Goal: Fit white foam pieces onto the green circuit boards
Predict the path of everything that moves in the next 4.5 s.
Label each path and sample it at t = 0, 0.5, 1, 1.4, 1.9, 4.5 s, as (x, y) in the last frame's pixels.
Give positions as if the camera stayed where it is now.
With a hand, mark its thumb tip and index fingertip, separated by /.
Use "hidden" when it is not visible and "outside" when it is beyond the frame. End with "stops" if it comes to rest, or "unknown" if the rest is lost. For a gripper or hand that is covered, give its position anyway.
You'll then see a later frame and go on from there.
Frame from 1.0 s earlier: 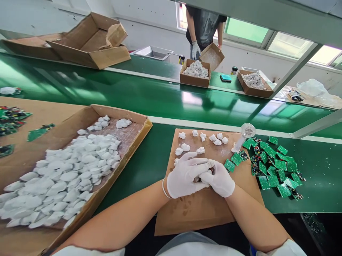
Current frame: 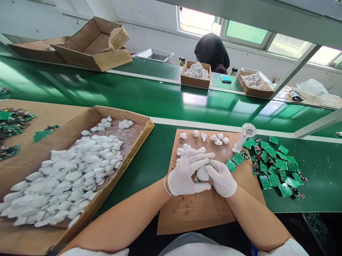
green circuit board: (200, 176) (199, 173) (203, 171) (202, 171) (199, 170) (208, 163)
white foam piece: (203, 174) (201, 171) (205, 168) (206, 168) (203, 167) (213, 162)
left hand: (212, 181)/(214, 162) (207, 177)/(212, 161) (204, 168)/(209, 159) (213, 178)/(210, 157) (208, 180)/(205, 155) (218, 182)/(221, 147)
right hand: (204, 166)/(205, 176) (203, 174)/(203, 175) (197, 171)/(202, 159) (204, 165)/(206, 164) (202, 170)/(205, 167) (211, 159)/(209, 159)

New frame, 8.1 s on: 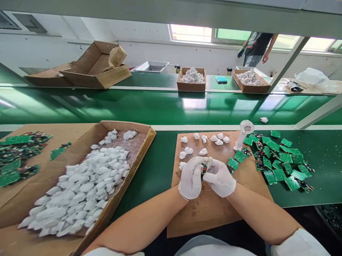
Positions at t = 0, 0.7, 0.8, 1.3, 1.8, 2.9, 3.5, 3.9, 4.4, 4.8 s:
green circuit board: (204, 170) (207, 169) (207, 166) (198, 169) (202, 171) (210, 175) (210, 172) (209, 173) stops
white foam piece: hidden (200, 169) (201, 166) (204, 166) (207, 169) (214, 173) (215, 172) (214, 173) (214, 175) (212, 172)
left hand: (197, 172)/(203, 161) (209, 176)/(203, 152) (209, 172)/(200, 149) (207, 174)/(201, 151) (211, 177)/(208, 156) (214, 183)/(212, 158) (212, 179)/(207, 159) (213, 182)/(206, 158) (213, 184)/(207, 160) (212, 182)/(205, 155)
right hand: (201, 177)/(207, 172) (208, 169)/(203, 166) (210, 165)/(203, 164) (211, 165)/(208, 171) (208, 165)/(202, 162) (218, 154)/(211, 170) (214, 159)/(206, 168) (212, 159)/(205, 167) (207, 161)/(208, 171) (206, 170)/(203, 171)

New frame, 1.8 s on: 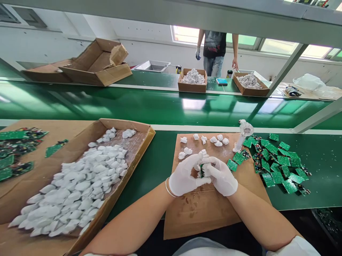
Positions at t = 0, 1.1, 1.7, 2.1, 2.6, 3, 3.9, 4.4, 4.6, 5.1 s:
green circuit board: (201, 171) (214, 171) (216, 170) (212, 171) (210, 173) (208, 172) (198, 169) (200, 173) (198, 174) (201, 180)
white foam piece: (206, 170) (218, 170) (221, 169) (217, 171) (214, 173) (212, 171) (203, 169) (203, 172) (202, 174) (207, 179)
left hand: (209, 178)/(208, 157) (213, 184)/(212, 159) (210, 180)/(207, 159) (211, 183)/(206, 158) (212, 185)/(206, 161) (211, 183)/(204, 156) (208, 174)/(208, 157) (206, 174)/(209, 168) (207, 175)/(209, 168) (207, 172)/(209, 163)
right hand: (207, 166)/(201, 163) (218, 155)/(210, 171) (214, 159)/(206, 169) (212, 160)/(204, 168) (207, 162)/(207, 171) (206, 171)/(202, 171) (203, 175)/(202, 163) (200, 176)/(200, 164) (200, 176)/(199, 164) (203, 172)/(201, 161)

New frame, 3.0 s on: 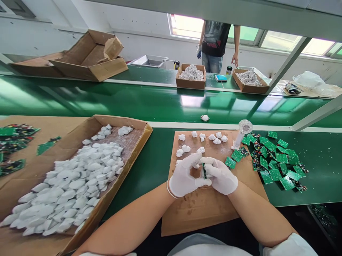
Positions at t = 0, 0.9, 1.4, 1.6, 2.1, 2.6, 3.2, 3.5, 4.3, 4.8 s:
green circuit board: (205, 171) (194, 168) (196, 172) (194, 174) (196, 181) (192, 160) (187, 140) stops
white foam piece: (209, 171) (199, 168) (200, 172) (198, 173) (202, 179) (196, 160) (189, 139) stops
left hand: (209, 181)/(202, 154) (206, 172)/(207, 154) (204, 172)/(207, 166) (205, 173)/(207, 166) (205, 170)/(207, 161) unknown
right hand: (203, 169)/(200, 169) (201, 173)/(200, 160) (198, 174)/(198, 161) (198, 173)/(197, 161) (200, 170)/(199, 159) (200, 172)/(200, 156) (223, 151)/(223, 142) (220, 150)/(214, 149) (219, 148)/(215, 144) (204, 158)/(200, 157)

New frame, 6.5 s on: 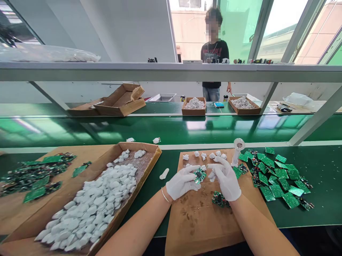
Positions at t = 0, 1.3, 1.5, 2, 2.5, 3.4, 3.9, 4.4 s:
green circuit board: (199, 174) (192, 176) (193, 175) (193, 168) (191, 176) (194, 180) (192, 176) (193, 183)
left hand: (197, 177)/(202, 168) (194, 186)/(195, 172) (193, 185)/(196, 169) (189, 169)/(197, 161) (186, 178)/(197, 168) (188, 184)/(202, 171) (186, 179)/(198, 168) (182, 184)/(198, 173)
right hand: (215, 166)/(214, 158) (204, 177)/(204, 170) (206, 170)/(207, 165) (213, 165)/(213, 161) (208, 171)/(206, 167) (211, 169)/(207, 173) (214, 168)/(214, 165) (204, 179)/(203, 182)

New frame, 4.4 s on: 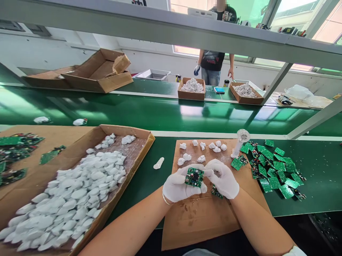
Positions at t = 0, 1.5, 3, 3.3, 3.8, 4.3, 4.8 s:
green circuit board: (194, 177) (197, 169) (199, 176) (199, 178) (200, 177) (200, 177) (199, 187)
white foam piece: hidden (209, 173) (203, 177) (202, 179) (205, 177) (205, 179) (206, 182)
left hand: (184, 179)/(201, 167) (197, 168)/(198, 156) (202, 176)/(202, 160) (200, 174)/(201, 162) (210, 188)/(207, 167) (215, 195)/(211, 178) (212, 190)/(212, 176)
right hand: (207, 172)/(205, 175) (212, 166)/(212, 161) (201, 172)/(205, 173) (197, 176)/(198, 174) (200, 174)/(200, 175) (195, 185)/(196, 178) (200, 191)/(198, 181)

